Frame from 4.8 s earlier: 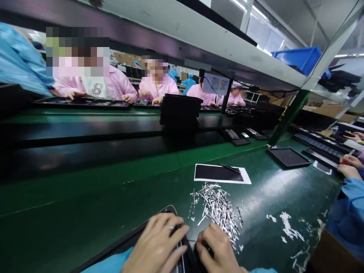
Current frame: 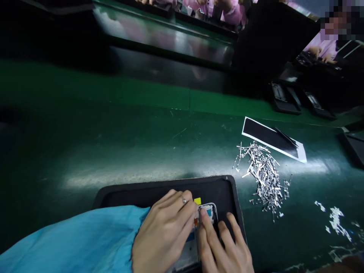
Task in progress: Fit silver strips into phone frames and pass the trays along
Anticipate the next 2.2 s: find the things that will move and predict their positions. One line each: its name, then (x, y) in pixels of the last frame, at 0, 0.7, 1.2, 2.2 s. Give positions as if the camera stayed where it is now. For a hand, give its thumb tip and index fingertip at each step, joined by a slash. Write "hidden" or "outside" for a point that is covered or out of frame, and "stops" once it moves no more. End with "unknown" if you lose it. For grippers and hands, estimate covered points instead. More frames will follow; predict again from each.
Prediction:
phone frame with blue tape: (188, 241) (187, 242) (185, 240) (179, 239)
thin silver strip: (200, 207) (197, 209) (194, 208) (190, 209)
left hand: (191, 209)/(199, 219) (187, 224)/(196, 218) (185, 204)/(191, 218) (180, 201)/(182, 217)
right hand: (210, 242)/(199, 232) (209, 242)/(198, 229) (207, 236)/(198, 228) (204, 233)/(196, 229)

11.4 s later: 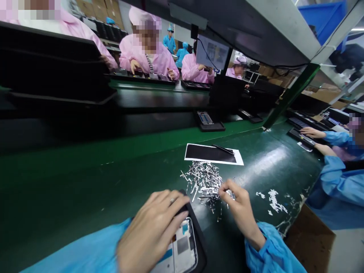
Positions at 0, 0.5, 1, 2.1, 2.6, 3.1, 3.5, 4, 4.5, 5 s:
phone frame with blue tape: (173, 252) (173, 252) (173, 252) (173, 252) (173, 252) (173, 252) (173, 252) (173, 252) (146, 264) (147, 254)
thin silver strip: (220, 190) (216, 193) (220, 191) hidden (205, 255) (191, 271) (185, 272) (153, 231) (178, 223) (175, 225)
left hand: (184, 215)/(193, 205) (213, 193)/(216, 198) (215, 187)/(218, 198) (223, 226)/(229, 229) unknown
right hand: (223, 190)/(223, 198) (220, 188)/(219, 194) (225, 188)/(224, 196) (259, 217)/(255, 220) (208, 255)/(209, 271) outside (192, 267)/outside (279, 209)/(278, 208) (197, 258)/(185, 242) (187, 263)/(175, 245)

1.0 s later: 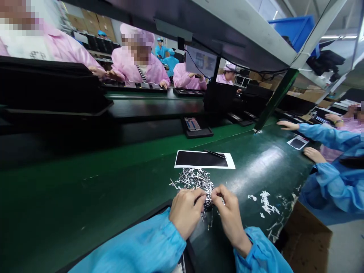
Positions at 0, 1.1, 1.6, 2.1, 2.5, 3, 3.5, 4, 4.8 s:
phone frame with blue tape: (179, 266) (179, 266) (179, 266) (179, 266) (179, 266) (179, 266) outside outside outside
thin silver strip: (209, 197) hidden (190, 267) outside outside (135, 247) (165, 235) (162, 237) (160, 236)
left hand: (204, 193)/(207, 205) (207, 234)/(217, 236) unknown
right hand: (213, 194)/(213, 202) (248, 220)/(246, 224) (191, 267)/outside outside outside (271, 210)/(270, 209) (183, 271)/(172, 255) outside/(161, 259) outside/(162, 257)

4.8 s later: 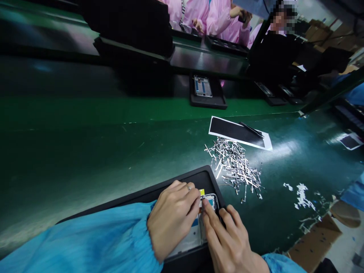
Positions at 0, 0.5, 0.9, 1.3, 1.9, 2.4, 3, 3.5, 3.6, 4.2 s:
phone frame with blue tape: (185, 229) (184, 228) (183, 229) (182, 229) (183, 227) (185, 227) (185, 225) (186, 225) (185, 226) (176, 230)
thin silver strip: (202, 198) (201, 197) (201, 198) (201, 198) (201, 197) (202, 197) (202, 196) (198, 197) (198, 197) (193, 197)
left hand: (199, 192)/(201, 203) (199, 193)/(202, 203) (198, 194)/(203, 202) (197, 195)/(204, 202) (194, 196)/(202, 203) (195, 197)/(200, 206) (197, 199)/(201, 202) (193, 192)/(196, 205) (192, 191)/(195, 205) (187, 193)/(185, 204)
right hand: (217, 236)/(202, 215) (215, 237)/(201, 216) (215, 236)/(200, 218) (215, 235)/(202, 218) (214, 235)/(202, 220) (212, 235)/(201, 220) (212, 230)/(200, 217) stops

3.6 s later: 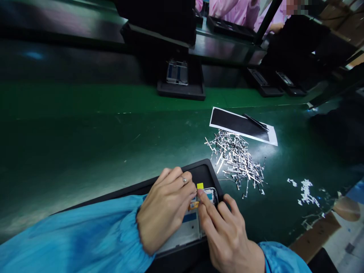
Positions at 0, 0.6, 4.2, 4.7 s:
phone frame with blue tape: (182, 224) (173, 228) hidden hidden
left hand: (191, 186)/(194, 200) (186, 188)/(184, 199) unknown

